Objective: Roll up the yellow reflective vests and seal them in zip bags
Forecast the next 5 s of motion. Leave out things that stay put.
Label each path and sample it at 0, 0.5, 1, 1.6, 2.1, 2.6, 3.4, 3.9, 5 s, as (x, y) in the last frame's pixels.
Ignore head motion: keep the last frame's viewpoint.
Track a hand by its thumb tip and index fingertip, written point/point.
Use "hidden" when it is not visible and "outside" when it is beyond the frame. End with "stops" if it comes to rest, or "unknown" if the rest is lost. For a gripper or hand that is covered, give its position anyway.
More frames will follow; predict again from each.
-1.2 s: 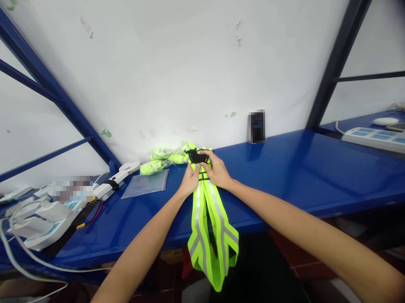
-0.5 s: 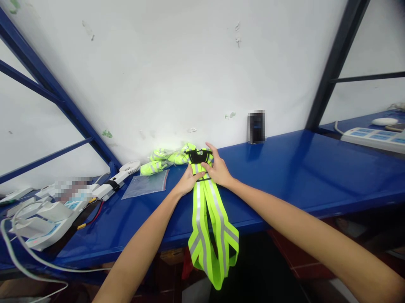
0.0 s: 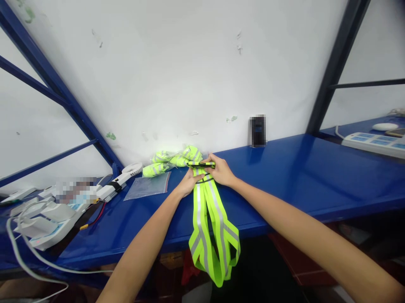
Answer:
yellow reflective vest: (211, 219) (210, 222) (209, 222) (209, 218) (208, 215) (208, 215) (205, 219) (204, 218) (205, 209)
left hand: (207, 174)/(204, 164) (209, 173)/(208, 170) (207, 175)/(206, 166) (204, 175)/(203, 167) (204, 169)/(206, 167) (210, 175)/(211, 169) (209, 180)/(210, 176) (206, 179)/(205, 172) (209, 179)/(211, 175)
right hand: (209, 168)/(205, 164) (212, 170)/(197, 160) (204, 172)/(196, 166) (205, 170)/(203, 155) (207, 166)/(206, 151) (207, 166)/(206, 151) (212, 170)/(201, 165) (201, 174)/(200, 161) (206, 167)/(207, 158)

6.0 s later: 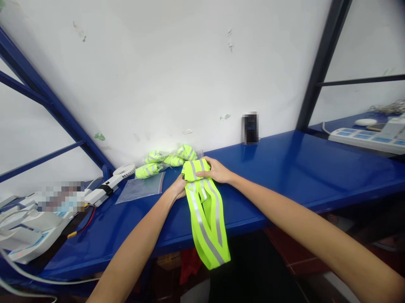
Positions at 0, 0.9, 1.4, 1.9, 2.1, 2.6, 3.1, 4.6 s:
yellow reflective vest: (204, 206) (203, 182) (206, 183) (204, 182) (204, 183) (202, 183) stops
left hand: (201, 176)/(202, 169) (196, 167)/(205, 167) (200, 169)/(202, 169) (202, 170)/(204, 167) (203, 170)/(201, 165) (201, 167)/(201, 166) (209, 175)/(198, 171) (204, 172)/(192, 162)
right hand: (197, 176)/(197, 165) (205, 159)/(215, 153) (205, 159)/(207, 148) (202, 160)/(206, 151) (202, 161)/(206, 151) (204, 157)/(209, 150) (203, 157)/(207, 150) (202, 166)/(200, 156)

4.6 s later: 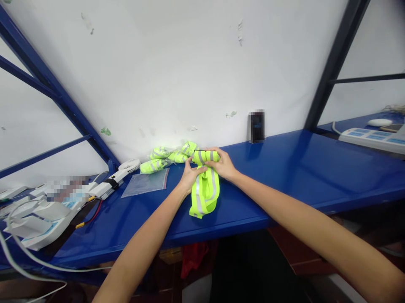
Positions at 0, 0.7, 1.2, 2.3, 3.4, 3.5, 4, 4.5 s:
yellow reflective vest: (205, 179) (202, 176) (204, 174) (202, 172) (200, 169) stops
left hand: (209, 168)/(197, 159) (193, 157)/(192, 155) (196, 159)/(190, 154) (196, 164)/(186, 150) (196, 159)/(182, 147) (196, 159)/(181, 147) (196, 160)/(182, 147) (192, 164)/(178, 146)
right hand: (207, 163)/(205, 152) (206, 162)/(203, 147) (201, 166)/(202, 156) (203, 167)/(207, 157) (199, 168)/(203, 167) (198, 169)/(203, 167) (198, 172)/(203, 167) (202, 164)/(204, 159)

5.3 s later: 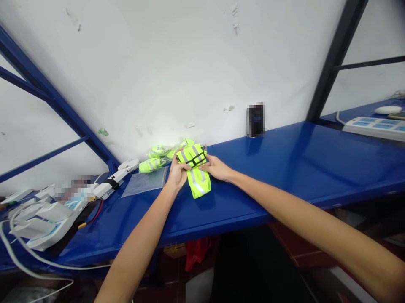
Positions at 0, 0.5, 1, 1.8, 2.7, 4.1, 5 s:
yellow reflective vest: (195, 165) (192, 165) (194, 165) (202, 157) (200, 153) (205, 162) (203, 162)
left hand: (189, 168)/(182, 149) (189, 169)/(183, 154) (192, 165)/(191, 154) (203, 166)/(203, 164) (198, 163)/(197, 152) (208, 175)/(197, 151) (202, 166)/(197, 153)
right hand: (198, 168)/(195, 160) (197, 160)/(193, 154) (200, 158)/(200, 156) (205, 157)/(204, 150) (210, 147)/(209, 143) (211, 164)/(201, 151) (206, 159)/(199, 153)

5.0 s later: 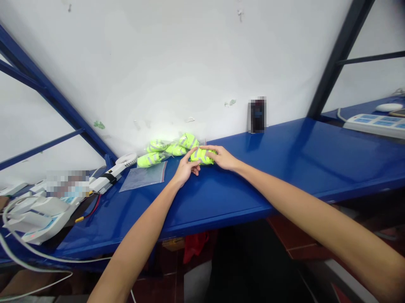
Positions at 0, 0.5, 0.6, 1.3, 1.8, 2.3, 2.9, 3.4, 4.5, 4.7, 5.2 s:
clear plastic zip bag: (144, 176) (144, 176) (144, 176) (144, 176) (142, 181) (177, 176) (180, 174) (174, 166) (179, 163) (178, 168) (181, 166)
left hand: (201, 160)/(197, 148) (197, 154)/(194, 149) (196, 152)/(194, 150) (190, 151)/(193, 150) (168, 169)/(166, 168) (195, 168)/(193, 159) (194, 159)/(190, 156) (190, 160)/(190, 156) (199, 164)/(194, 147) (201, 171)/(197, 152) (201, 167)/(198, 149)
right hand: (206, 153)/(199, 148) (202, 158)/(196, 142) (202, 159)/(194, 147) (200, 160)/(199, 148) (205, 149)/(204, 144) (204, 150)/(200, 145) (203, 150)/(201, 144) (201, 159)/(200, 148) (204, 157)/(204, 146) (203, 160)/(200, 150) (205, 156)/(203, 144)

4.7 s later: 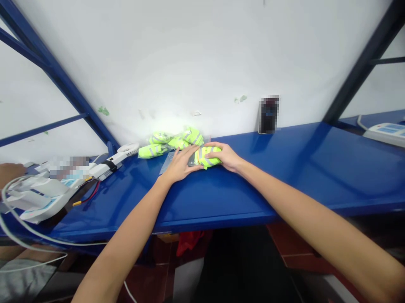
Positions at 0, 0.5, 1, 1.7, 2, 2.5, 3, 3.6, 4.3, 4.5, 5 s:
right hand: (206, 156)/(203, 145) (209, 152)/(207, 139) (212, 148)/(211, 140) (207, 152)/(205, 144) (205, 155)/(204, 150) (201, 166)/(202, 155) (202, 164)/(199, 152) (205, 161)/(201, 152) (202, 166)/(204, 152) stops

